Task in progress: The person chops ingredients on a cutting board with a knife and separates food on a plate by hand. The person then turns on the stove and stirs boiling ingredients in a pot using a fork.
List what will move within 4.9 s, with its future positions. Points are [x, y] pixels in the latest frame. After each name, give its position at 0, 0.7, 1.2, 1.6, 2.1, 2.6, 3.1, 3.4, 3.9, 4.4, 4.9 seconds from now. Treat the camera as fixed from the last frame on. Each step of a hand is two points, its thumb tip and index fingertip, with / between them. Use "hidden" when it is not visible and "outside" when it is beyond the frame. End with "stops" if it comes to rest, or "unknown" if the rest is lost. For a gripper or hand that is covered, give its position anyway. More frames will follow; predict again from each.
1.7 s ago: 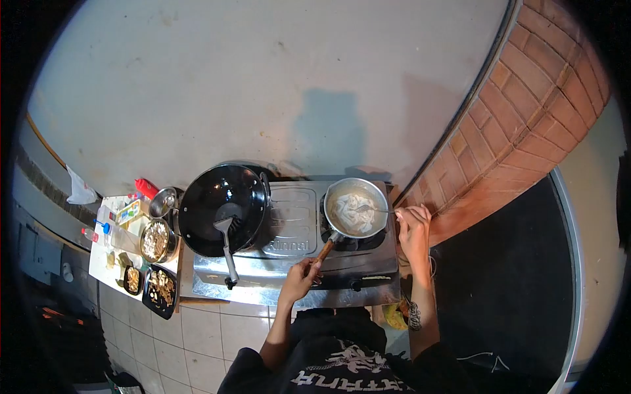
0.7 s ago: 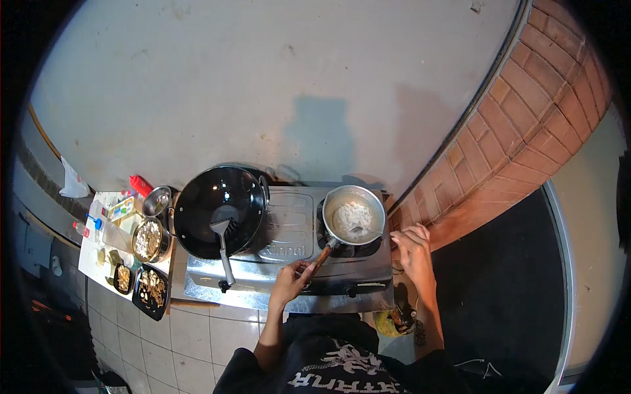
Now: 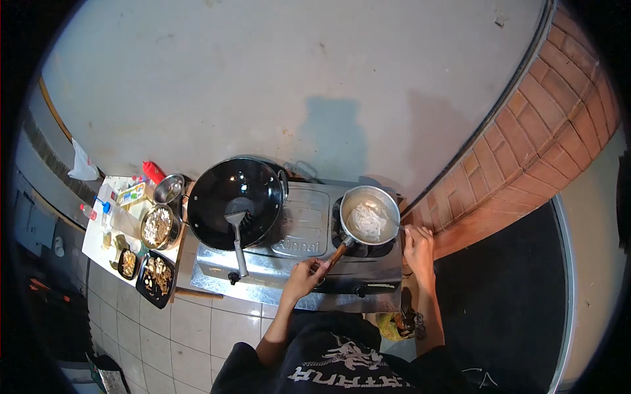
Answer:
metal fork: [392, 221] [378, 242] [406, 219] [413, 227] [407, 231] [400, 234] [385, 238] [381, 240] [375, 232] [406, 220] [381, 225]
right hand: [409, 229]/[407, 226] [399, 245]/[399, 242] [429, 230]/[428, 226] [434, 244]/[434, 238] [425, 244]/[425, 239] [410, 241]/[410, 238] [402, 246]/[402, 242] [398, 250]/[398, 244] [395, 239]/[394, 234] [423, 230]/[422, 225] [396, 232]/[395, 228]

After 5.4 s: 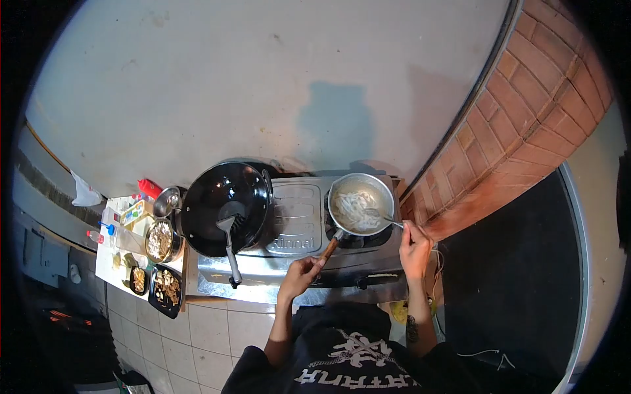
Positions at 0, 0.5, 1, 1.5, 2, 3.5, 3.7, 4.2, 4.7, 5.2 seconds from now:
metal fork: [386, 220] [364, 212] [385, 218] [381, 196] [382, 219] [391, 209] [389, 224] [378, 204] [371, 219] [390, 211]
right hand: [407, 223]/[406, 220] [376, 213]/[376, 209] [405, 216]/[403, 213] [396, 200]/[395, 194] [394, 222]/[394, 219] [404, 213]/[404, 209] [407, 224]/[408, 221] [394, 211]/[394, 207] [390, 221]/[390, 217] [409, 213]/[409, 209]

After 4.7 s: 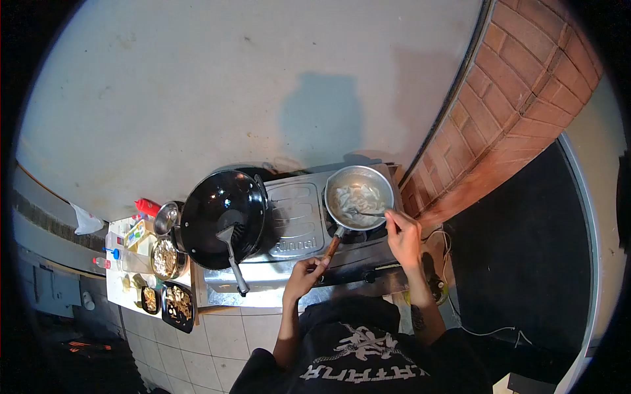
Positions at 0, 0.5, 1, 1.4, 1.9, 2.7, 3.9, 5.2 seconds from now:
metal fork: [370, 214] [388, 203] [391, 204] [388, 205] [388, 208] [385, 209] [395, 205] [402, 216]
left hand: [328, 259]/[325, 269] [327, 260]/[325, 269] [328, 259]/[324, 270] [327, 259]/[325, 271] [338, 276]/[326, 269] [331, 273]/[324, 270] [324, 257]/[323, 257] [328, 262]/[323, 255]
right hand: [390, 213]/[390, 209] [409, 203]/[409, 199] [412, 207]/[411, 202] [411, 206]/[410, 204] [408, 209]/[407, 207] [406, 209]/[404, 208] [421, 206]/[418, 203] [431, 225]/[428, 219]

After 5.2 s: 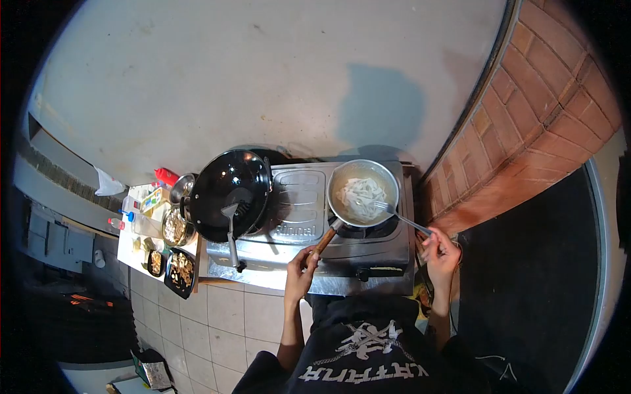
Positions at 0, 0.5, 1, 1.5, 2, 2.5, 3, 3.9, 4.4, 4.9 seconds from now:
metal fork: [402, 219] [396, 218] [399, 213] [396, 203] [396, 202] [402, 198] [400, 203] [399, 205] [398, 207] [393, 208]
right hand: [432, 234]/[429, 227] [417, 239]/[416, 231] [420, 216]/[418, 210] [422, 200]/[417, 198] [421, 200]/[416, 198] [424, 196]/[418, 193] [422, 202]/[416, 198] [421, 205]/[416, 202] [421, 206]/[417, 202] [413, 205]/[409, 202]

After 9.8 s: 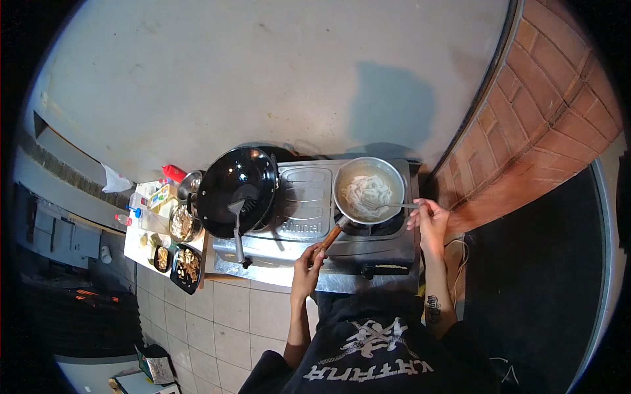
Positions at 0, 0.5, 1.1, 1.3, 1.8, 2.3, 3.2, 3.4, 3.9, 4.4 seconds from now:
metal fork: [396, 205] [392, 207] [396, 196] [385, 181] [366, 202] [378, 177] [394, 183] [376, 181] [378, 207] [369, 184]
left hand: [324, 249]/[323, 242] [324, 250]/[322, 241] [325, 251]/[326, 245] [326, 253]/[328, 249] stops
right hand: [420, 200]/[414, 199] [420, 203]/[414, 201] [419, 194]/[419, 190] [408, 182]/[408, 177] [388, 200]/[385, 194] [401, 174]/[400, 170] [413, 184]/[413, 180] [393, 182]/[393, 177] [402, 202]/[399, 195] [390, 190]/[389, 182]

